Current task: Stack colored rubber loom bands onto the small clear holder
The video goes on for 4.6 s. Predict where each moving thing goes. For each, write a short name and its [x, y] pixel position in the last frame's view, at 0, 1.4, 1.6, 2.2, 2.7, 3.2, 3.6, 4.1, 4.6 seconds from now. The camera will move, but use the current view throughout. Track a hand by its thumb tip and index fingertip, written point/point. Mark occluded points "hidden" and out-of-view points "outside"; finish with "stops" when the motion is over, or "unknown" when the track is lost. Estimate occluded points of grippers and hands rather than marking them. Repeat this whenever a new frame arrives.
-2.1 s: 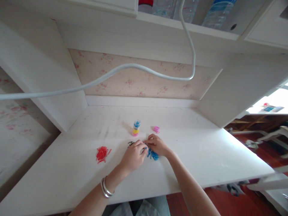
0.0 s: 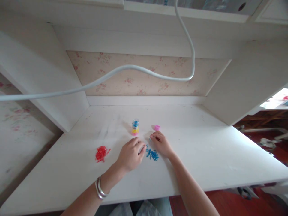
blue loom band: hidden hidden hidden hidden hidden [151, 137] [136, 121] [134, 121] hidden
left hand: [144, 146]/[145, 146] [143, 153]/[146, 152] [143, 151]/[146, 150] [132, 131]/[133, 129] [132, 120]/[134, 118] [123, 130]/[125, 127] [120, 138]/[122, 136] [119, 139]/[122, 138] [122, 140]/[125, 139]
right hand: [152, 136]/[150, 138] [141, 119]/[141, 120] [149, 131]/[149, 132] [148, 145]/[146, 144] [149, 143]/[149, 145] [152, 136]/[152, 138] [140, 119]/[139, 120] [136, 119]/[135, 121] [148, 134]/[147, 135]

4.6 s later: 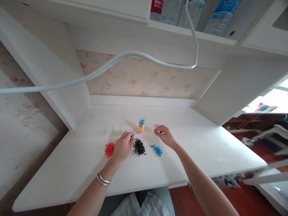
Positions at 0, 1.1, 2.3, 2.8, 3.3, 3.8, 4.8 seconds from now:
blue loom band: hidden hidden [165, 140] [150, 121] [143, 119] hidden hidden
blue loom band: hidden hidden [151, 145] [151, 145] [151, 145] [151, 145] [153, 138]
left hand: [133, 137]/[135, 135] [152, 143]/[153, 145] [138, 121]/[139, 121] [133, 158]/[136, 158] [133, 157]/[135, 157] [137, 157]/[139, 158] [152, 138]/[151, 140]
right hand: [156, 131]/[154, 132] [163, 146]/[162, 148] [169, 142]/[167, 144] [153, 123]/[151, 123] [145, 117]/[145, 118] [160, 139]/[158, 139] [173, 141]/[170, 144]

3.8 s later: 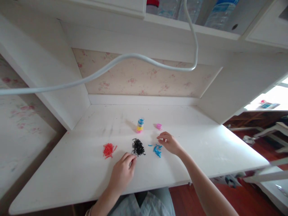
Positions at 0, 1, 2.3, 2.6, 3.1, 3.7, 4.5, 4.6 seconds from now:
blue loom band: [150, 145] [152, 137] hidden hidden hidden hidden hidden hidden
blue loom band: hidden [168, 142] [151, 125] [142, 117] hidden hidden hidden hidden
left hand: [135, 158]/[138, 158] [151, 138]/[151, 140] [126, 159]/[127, 158] [126, 157]/[129, 159] [126, 158]/[129, 160] [162, 162]/[158, 161] [155, 155]/[157, 154] [153, 154]/[155, 154]
right hand: [159, 139]/[157, 139] [172, 141]/[170, 144] [155, 125]/[153, 126] [146, 116]/[144, 117] [152, 120]/[151, 121] [161, 147]/[158, 147] [162, 146]/[159, 147] [164, 145]/[160, 146]

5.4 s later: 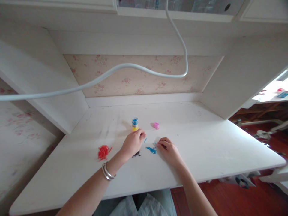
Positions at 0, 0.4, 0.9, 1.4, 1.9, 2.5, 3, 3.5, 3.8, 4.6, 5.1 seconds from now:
blue loom band: [145, 140] [137, 119] hidden hidden hidden hidden hidden hidden hidden hidden hidden
blue loom band: [154, 145] [155, 144] [156, 143] [141, 123] [134, 118] hidden hidden hidden hidden hidden hidden
blue loom band: hidden hidden hidden hidden hidden hidden [155, 144] [158, 145] [157, 146] [158, 140] [134, 117]
blue loom band: hidden hidden hidden hidden hidden hidden hidden [148, 141] [138, 123] hidden hidden
left hand: [145, 134]/[145, 136] [135, 116]/[136, 117] [131, 117]/[132, 118] [120, 159]/[124, 160] [119, 159]/[124, 160] [134, 157]/[137, 159] [145, 148]/[145, 150] [146, 140]/[146, 142] [136, 124]/[137, 125] [126, 131]/[127, 132] [118, 160]/[121, 160]
right hand: [158, 144]/[156, 146] [159, 143]/[157, 146] [159, 142]/[158, 145] [144, 123]/[143, 124] [137, 117]/[136, 119] [154, 147]/[151, 147] [158, 144]/[156, 146] [161, 143]/[159, 145] [161, 142]/[159, 146] [160, 140]/[159, 143] [137, 117]/[136, 117]

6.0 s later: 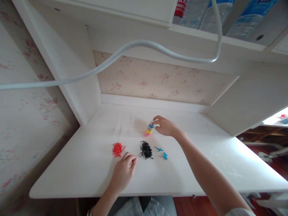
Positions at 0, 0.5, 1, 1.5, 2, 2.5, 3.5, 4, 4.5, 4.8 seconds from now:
blue loom band: hidden hidden hidden [170, 152] [175, 151] [177, 150] [155, 122] hidden hidden hidden
left hand: [136, 159]/[138, 162] [137, 159]/[139, 161] [157, 158]/[156, 159] [160, 148]/[160, 151] [155, 125]/[155, 125] [151, 121]/[151, 122] [146, 162]/[149, 164] [160, 167]/[159, 168] [164, 156]/[165, 158] [162, 137]/[161, 138]
right hand: [158, 127]/[151, 126] [164, 127]/[157, 122] [170, 156]/[166, 154] [175, 153]/[171, 153] [180, 150]/[176, 152] [181, 149]/[178, 152] [158, 121]/[156, 122] [171, 153]/[168, 149] [175, 151]/[171, 152] [176, 150]/[173, 151]

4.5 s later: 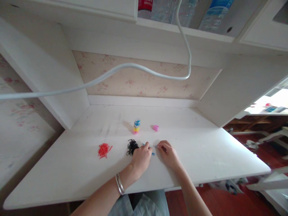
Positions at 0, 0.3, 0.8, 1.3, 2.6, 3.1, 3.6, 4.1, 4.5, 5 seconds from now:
blue loom band: hidden [147, 133] [141, 134] [141, 134] [140, 133] hidden hidden hidden hidden [137, 119]
left hand: [149, 152]/[150, 154] [145, 134]/[145, 134] [136, 118]/[137, 120] [133, 155]/[136, 156] [139, 165]/[141, 166] [148, 149]/[148, 150] [145, 131]/[145, 132] [137, 117]/[137, 119] [128, 139]/[129, 141] [120, 157]/[122, 159]
right hand: [160, 146]/[157, 147] [161, 145]/[158, 146] [161, 145]/[159, 146] [154, 135]/[152, 136] [141, 136]/[139, 132] [154, 129]/[152, 129] [155, 128]/[153, 129] [155, 128]/[153, 128] [153, 129]/[151, 130] [140, 117]/[139, 118]

